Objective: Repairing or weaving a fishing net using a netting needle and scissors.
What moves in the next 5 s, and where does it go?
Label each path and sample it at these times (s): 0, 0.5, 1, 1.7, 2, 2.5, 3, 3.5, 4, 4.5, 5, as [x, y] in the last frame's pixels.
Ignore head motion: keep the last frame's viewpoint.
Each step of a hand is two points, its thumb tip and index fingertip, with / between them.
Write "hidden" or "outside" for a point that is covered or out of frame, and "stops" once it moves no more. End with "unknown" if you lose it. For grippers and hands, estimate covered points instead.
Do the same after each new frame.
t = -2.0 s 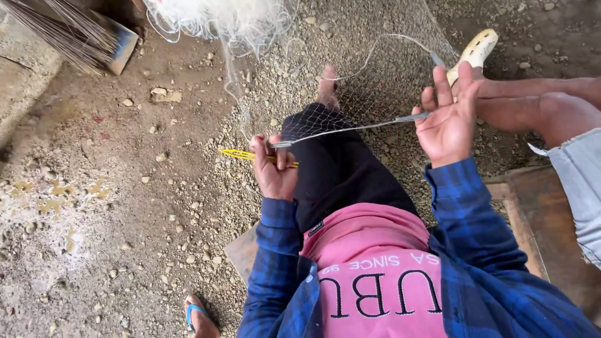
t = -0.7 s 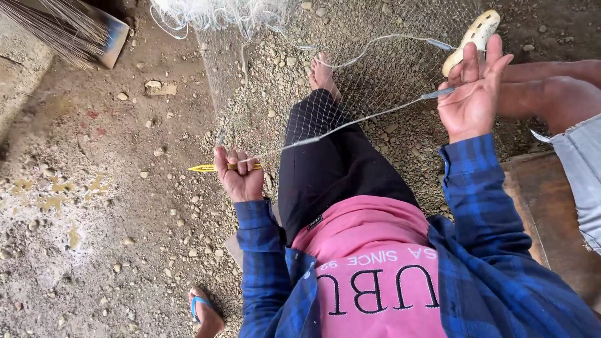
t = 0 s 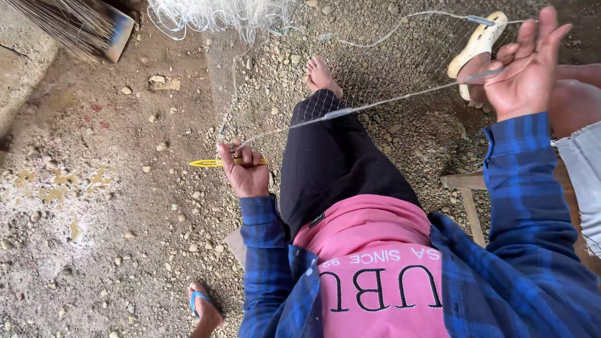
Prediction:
yellow netting needle: [227, 162] [221, 164] [207, 169] [207, 174] [216, 172] [335, 149] [276, 138] [259, 136] [227, 135] [255, 137] [224, 145]
white fishing net with weighted line: [352, 75] [360, 70] [351, 72] [349, 70] [351, 67] [324, 75] [353, 76] [357, 77] [364, 74] [379, 78] [372, 77]
left hand: [219, 146]/[229, 148] [209, 147]/[220, 151] [205, 152]/[213, 156] [196, 158]/[202, 158] [206, 156]/[212, 157] [360, 139]/[356, 144] [272, 120]/[279, 120] [258, 119]/[259, 121] [216, 118]/[227, 122] [245, 118]/[253, 120] [205, 132]/[211, 127]
right hand: [562, 31]/[544, 13] [595, 24]/outside [583, 24]/[565, 0] [586, 20]/outside [582, 19]/outside [392, 103]/[354, 121] [476, 81]/[462, 86] [507, 74]/[490, 79] [551, 65]/[534, 67] [586, 66]/[570, 65] outside

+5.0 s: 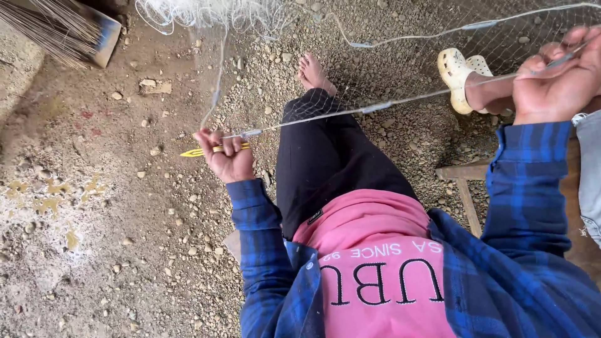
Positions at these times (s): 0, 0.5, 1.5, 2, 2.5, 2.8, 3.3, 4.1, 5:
yellow netting needle: [215, 149] [140, 198] [176, 206] [198, 204] [235, 214] [253, 224] [230, 194] [237, 186] [240, 180]
white fishing net with weighted line: [362, 75] [333, 75] [315, 75] [310, 75] [275, 114] [256, 135] [290, 126] [293, 124] [296, 129]
left hand: [195, 136]/[201, 132] [115, 195]/[118, 186] [177, 188]/[176, 185] [200, 189]/[198, 185] [241, 203]/[245, 196] [260, 214]/[265, 209] [232, 179]/[233, 173] [241, 170]/[243, 165] [245, 165]/[247, 160]
right hand: [595, 38]/[593, 31] [599, 17]/[589, 10] [564, 6]/[556, 1] [543, 15]/[536, 7] [408, 74]/[375, 91] [305, 106]/[263, 132] [375, 104]/[356, 101] [358, 124]/[352, 125] [349, 133]/[346, 128]

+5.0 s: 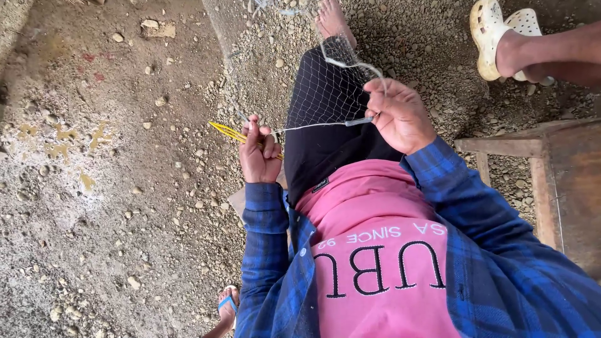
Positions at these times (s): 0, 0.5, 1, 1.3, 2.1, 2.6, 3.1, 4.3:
yellow netting needle: [245, 140] [250, 137] [264, 123] [278, 127] [338, 135] [355, 124] [444, 168] [482, 210]
white fishing net with weighted line: [310, 84] [317, 81] [323, 84] [354, 74] [355, 80] [354, 79] [356, 76] [355, 87]
left hand: [251, 123]/[254, 117] [256, 120]/[259, 114] [272, 107]/[274, 104] [281, 134]/[275, 119] [329, 144]/[334, 129] [343, 138]/[352, 123] [444, 170]/[451, 166] [470, 198]/[479, 200]
right hand: [372, 93]/[369, 87] [370, 105]/[375, 101] [375, 107]/[377, 105] [387, 104]/[384, 98] [369, 120]/[373, 99] [369, 117]/[369, 105] [376, 118]/[377, 103] [374, 123]/[374, 96]

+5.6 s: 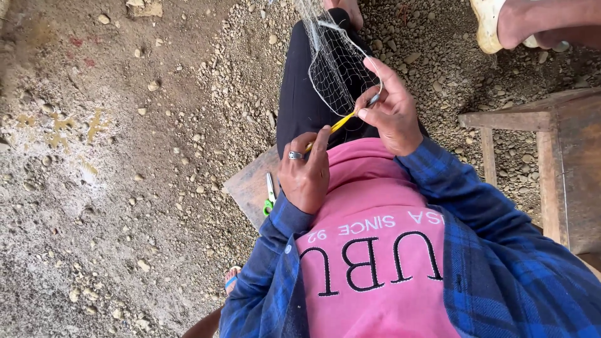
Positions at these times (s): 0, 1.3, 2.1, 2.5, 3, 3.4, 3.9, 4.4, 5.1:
yellow netting needle: [331, 130] [357, 86] [324, 150] [299, 137] [359, 222] [335, 174] [339, 170] [289, 123] [304, 122]
white fishing net with weighted line: [338, 68] [326, 47] [325, 74] [331, 75] [323, 80] [315, 84] [326, 77] [327, 76] [321, 78]
left hand: [314, 144]/[326, 129] [351, 90]/[351, 76] [360, 153]/[363, 145] [320, 130]/[331, 127] [350, 208]/[364, 208] [332, 183]/[333, 163] [342, 175]/[352, 154] [306, 120]/[321, 111] [322, 123]/[334, 127]
right hand: [360, 111]/[370, 62] [345, 110]/[370, 53] [343, 115]/[343, 67] [342, 116]/[345, 68] [342, 125]/[338, 77] [332, 134]/[328, 80] [346, 132]/[351, 75] [350, 115]/[356, 73] [349, 137]/[345, 86]

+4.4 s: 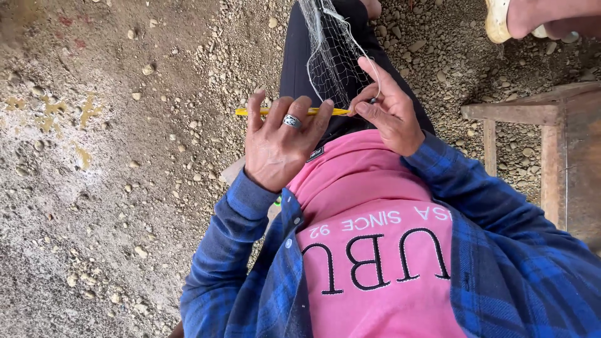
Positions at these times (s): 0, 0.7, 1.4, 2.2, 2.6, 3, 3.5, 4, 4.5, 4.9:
yellow netting needle: [293, 112] [310, 110] [359, 146] [316, 125] [318, 123] [321, 121] [253, 201] [343, 160] [326, 165] [328, 161]
white fishing net with weighted line: [334, 61] [327, 64] [327, 64] [327, 65] [327, 65] [319, 65] [324, 65] [318, 74] [327, 74] [328, 70]
left hand: [311, 109]/[327, 99] [329, 113]/[341, 117] [349, 170]/[378, 161] [306, 119]/[316, 113] [314, 130]/[313, 117] [318, 130]/[311, 113] [258, 199]/[265, 191] [337, 165]/[342, 142] [348, 164]/[353, 143] [346, 160]/[352, 137]
right hand: [357, 104]/[365, 59] [354, 127]/[353, 72] [352, 124]/[351, 67] [352, 110]/[348, 60] [346, 111]/[351, 61] [342, 115]/[347, 65] [350, 113]/[348, 62] [343, 121]/[343, 71] [344, 128]/[347, 72] [350, 114]/[352, 70]

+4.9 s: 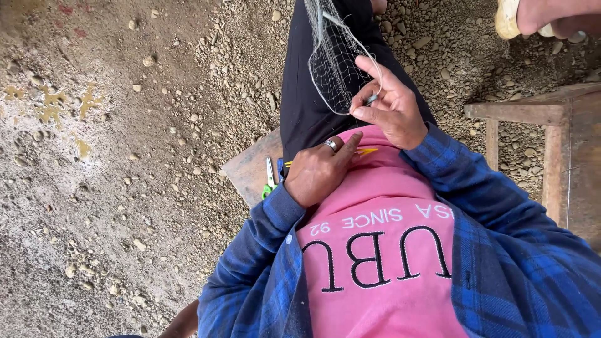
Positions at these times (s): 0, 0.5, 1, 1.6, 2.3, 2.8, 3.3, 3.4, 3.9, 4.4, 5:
yellow netting needle: [332, 157] [339, 126] [363, 123] [319, 84] [315, 81] [317, 84] [315, 83] [316, 83] [317, 84] [310, 82] [316, 86]
white fishing net with weighted line: [335, 64] [352, 46] [352, 48] [347, 46] [350, 49] [344, 50] [343, 50] [343, 49] [340, 50] [339, 50] [339, 55]
left hand: [351, 156]/[357, 133] [332, 133]/[338, 108] [338, 125]/[352, 121] [345, 81]/[348, 90] [336, 77]/[346, 87] [339, 82]/[347, 93] [332, 74]/[345, 87] [332, 75]/[345, 88] [339, 79]/[349, 87] [331, 76]/[339, 90] [335, 85]/[345, 97]
right hand: [356, 109]/[359, 65] [384, 85]/[379, 56] [377, 92]/[396, 51] [374, 96]/[387, 61] [374, 99]/[378, 69] [371, 104]/[372, 74] [374, 106]/[374, 75] [374, 107]/[374, 75] [371, 108]/[372, 76] [372, 110]/[371, 77] [371, 114]/[369, 84]

